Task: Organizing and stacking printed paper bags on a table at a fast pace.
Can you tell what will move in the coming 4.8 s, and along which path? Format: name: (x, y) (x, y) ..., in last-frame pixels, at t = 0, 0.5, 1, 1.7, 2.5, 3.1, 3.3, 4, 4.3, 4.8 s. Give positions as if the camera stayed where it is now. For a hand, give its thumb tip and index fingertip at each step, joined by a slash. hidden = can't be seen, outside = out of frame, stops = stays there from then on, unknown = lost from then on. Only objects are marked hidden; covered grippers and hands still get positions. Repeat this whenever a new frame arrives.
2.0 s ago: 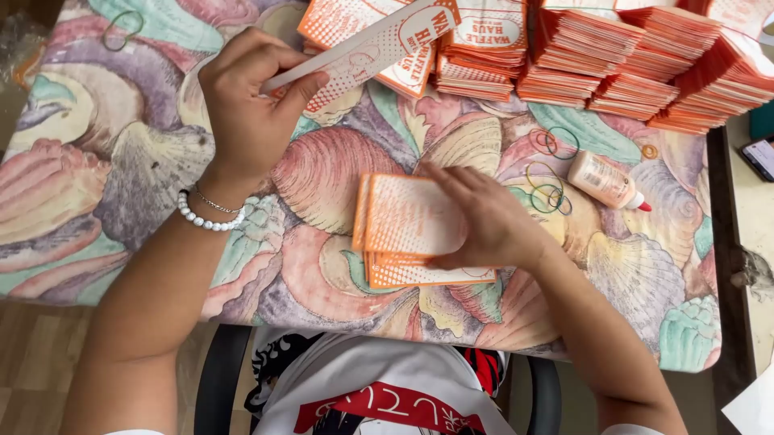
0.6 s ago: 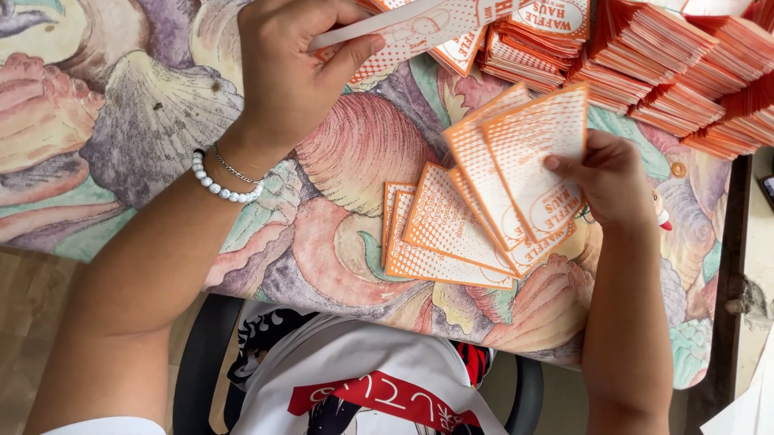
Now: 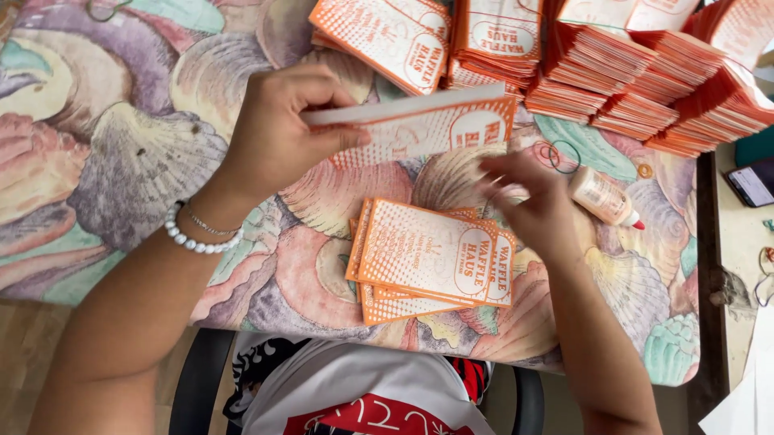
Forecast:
folded Waffle Haus paper bags: (414, 127) (421, 207) (453, 168) (442, 176) (440, 177) (316, 67) (371, 105) (415, 267) stops
folded Waffle Haus paper bags: (381, 34) (381, 34) (381, 34) (381, 34) (381, 34) (386, 33) (387, 32) (393, 31) (393, 46) (458, 150)
left hand: (376, 135)/(358, 120) (397, 186)/(391, 172) (362, 146)/(408, 113) (374, 143)/(372, 153) (388, 142)/(375, 162) (224, 45)/(231, 24) (279, 78)/(299, 69) (358, 76)/(374, 28) (354, 55)/(360, 45) (396, 138)/(408, 137)
right hand: (482, 186)/(480, 163) (496, 227)/(490, 195) (505, 173)/(509, 158) (500, 173)/(509, 170) (503, 188)/(512, 174) (502, 225)/(505, 212) (479, 225)/(447, 225) (511, 184)/(491, 181) (509, 185)/(492, 177) (502, 171)/(507, 148)

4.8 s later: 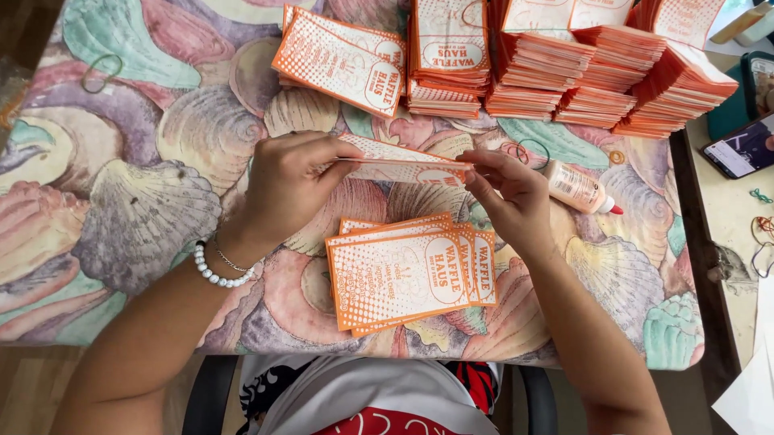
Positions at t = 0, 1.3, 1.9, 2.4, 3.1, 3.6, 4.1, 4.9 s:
pile of orange printed paper bags: (411, 273) (422, 290) (418, 283) (411, 296) (416, 293) (399, 288) (393, 272) (390, 291)
folded Waffle Haus paper bags: (405, 163) (459, 133) (447, 137) (446, 138) (444, 138) (450, 136) (453, 131) (423, 168)
left hand: (356, 158)/(365, 156) (382, 306)/(409, 255) (400, 307)/(422, 277) (378, 321)/(408, 323) (400, 296)/(398, 303) (420, 357)/(410, 364) (398, 265)/(412, 264) (370, 135)/(373, 153)
right hand: (466, 177)/(469, 155) (513, 138)/(509, 135) (498, 143)/(497, 145) (498, 142)/(498, 145) (497, 143)/(495, 147) (495, 144)/(498, 147) (494, 145)/(499, 151) (473, 169)/(483, 158)

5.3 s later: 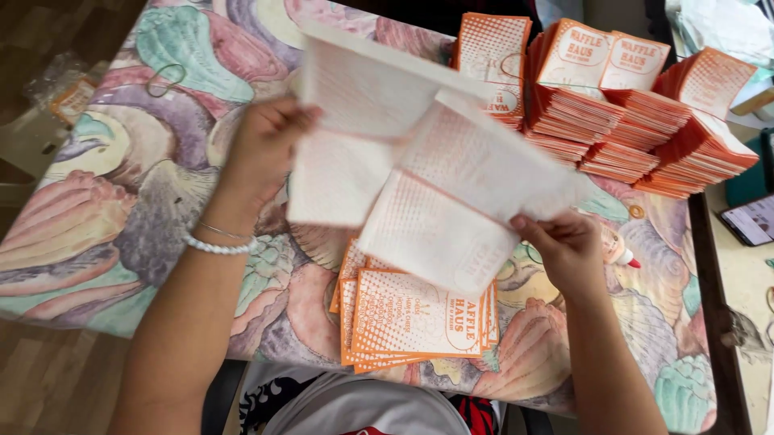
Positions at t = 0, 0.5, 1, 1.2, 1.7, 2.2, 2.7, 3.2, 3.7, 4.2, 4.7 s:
folded Waffle Haus paper bags: (357, 135) (427, 194) (365, 196) (327, 201) (409, 329) stops
folded Waffle Haus paper bags: (387, 90) (387, 90) (387, 90) (387, 90) (387, 90) (399, 108) (465, 219) (444, 208) (376, 142) (445, 214) (363, 205)
left hand: (323, 106)/(323, 120) (387, 150)/(382, 167) (340, 171)/(347, 184) (248, 179)/(264, 164) (351, 252)/(383, 265) (382, 127)/(397, 117) (439, 232)/(437, 166) (365, 171)/(366, 180) (319, 116)/(318, 131) (376, 183)/(373, 201) (311, 156)/(325, 149)
right hand: (509, 224)/(516, 230) (504, 219)/(515, 180) (498, 241)/(501, 231) (472, 258)/(441, 264) (513, 245)/(483, 221) (496, 222)/(491, 200) (507, 217)/(504, 206) (498, 214)/(497, 188) (487, 267)/(442, 263) (493, 216)/(497, 230) (481, 257)/(443, 251)

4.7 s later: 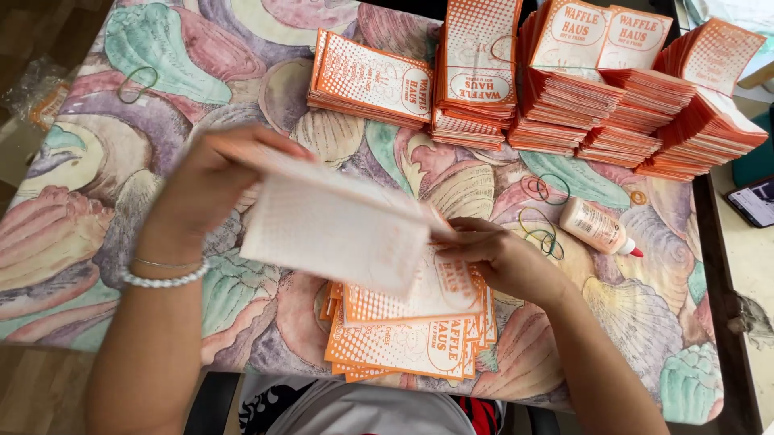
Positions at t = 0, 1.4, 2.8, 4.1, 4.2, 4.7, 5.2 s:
folded Waffle Haus paper bags: (373, 77) (439, 222) (435, 215) (482, 286) stops
folded Waffle Haus paper bags: hidden (371, 74) (371, 74) (376, 77) (376, 81) (381, 121) (471, 233)
left hand: (281, 165)/(298, 155) (388, 206)/(400, 199) (373, 188)/(381, 192) (354, 105)/(359, 95) (353, 114)/(355, 106) (361, 111)/(351, 106) (435, 218)/(437, 214)
right hand: (474, 256)/(434, 252) (489, 230)/(496, 208) (499, 215)/(511, 216) (526, 216)/(506, 201) (525, 215)/(505, 201) (504, 217)/(499, 201) (481, 218)/(512, 196)

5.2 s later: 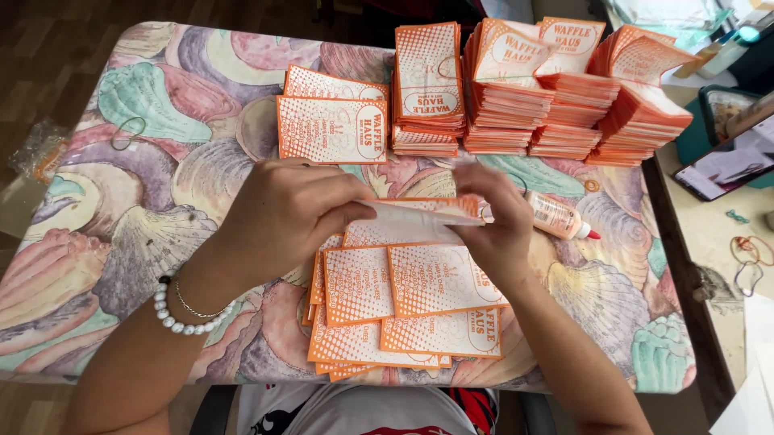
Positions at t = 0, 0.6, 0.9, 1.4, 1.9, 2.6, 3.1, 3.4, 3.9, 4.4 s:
pile of orange printed paper bags: (405, 300) (405, 300) (405, 300) (405, 300) (405, 300) (405, 300) (400, 297) (402, 326) (355, 278) (337, 264)
folded Waffle Haus paper bags: (411, 220) (414, 221) (412, 213) (337, 175) (397, 209) (433, 272) (429, 289) (414, 314) hidden hidden
left hand: (373, 208)/(375, 205) (361, 212)/(348, 159) (349, 201)/(342, 217) (296, 162)/(289, 169) (341, 197)/(335, 201) (278, 115)/(306, 115) (340, 270)/(301, 218) (361, 345)/(324, 272) (346, 289)/(268, 230) (330, 273)/(290, 205)
right hand: (429, 211)/(453, 189) (461, 200)/(468, 201) (453, 193)/(458, 202) (465, 245)/(442, 238) (449, 206)/(458, 198) (460, 224)/(444, 208) (415, 301)/(410, 233) (402, 327)/(395, 255) (390, 260)/(385, 250) (367, 243)/(366, 232)

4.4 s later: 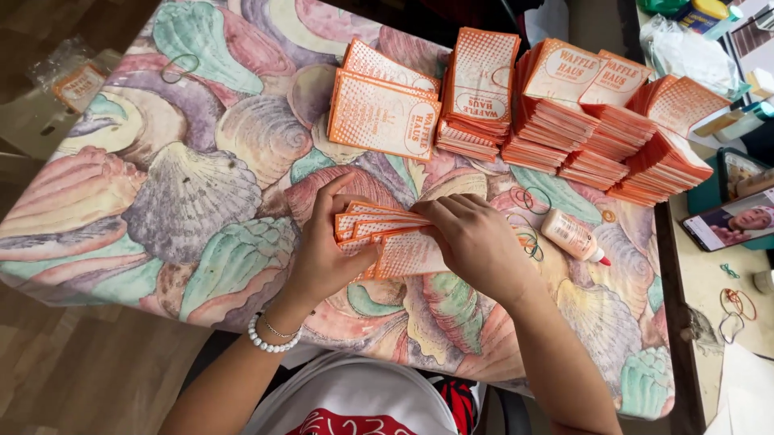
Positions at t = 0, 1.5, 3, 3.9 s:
pile of orange printed paper bags: (397, 239) (417, 226) (395, 213) (411, 215)
left hand: (374, 249)/(350, 177) (371, 252)/(371, 210) (373, 241)/(362, 206) (366, 236)/(362, 203)
right hand: (418, 228)/(418, 217) (494, 215)/(487, 135) (408, 241)/(386, 185) (511, 184)/(451, 152)

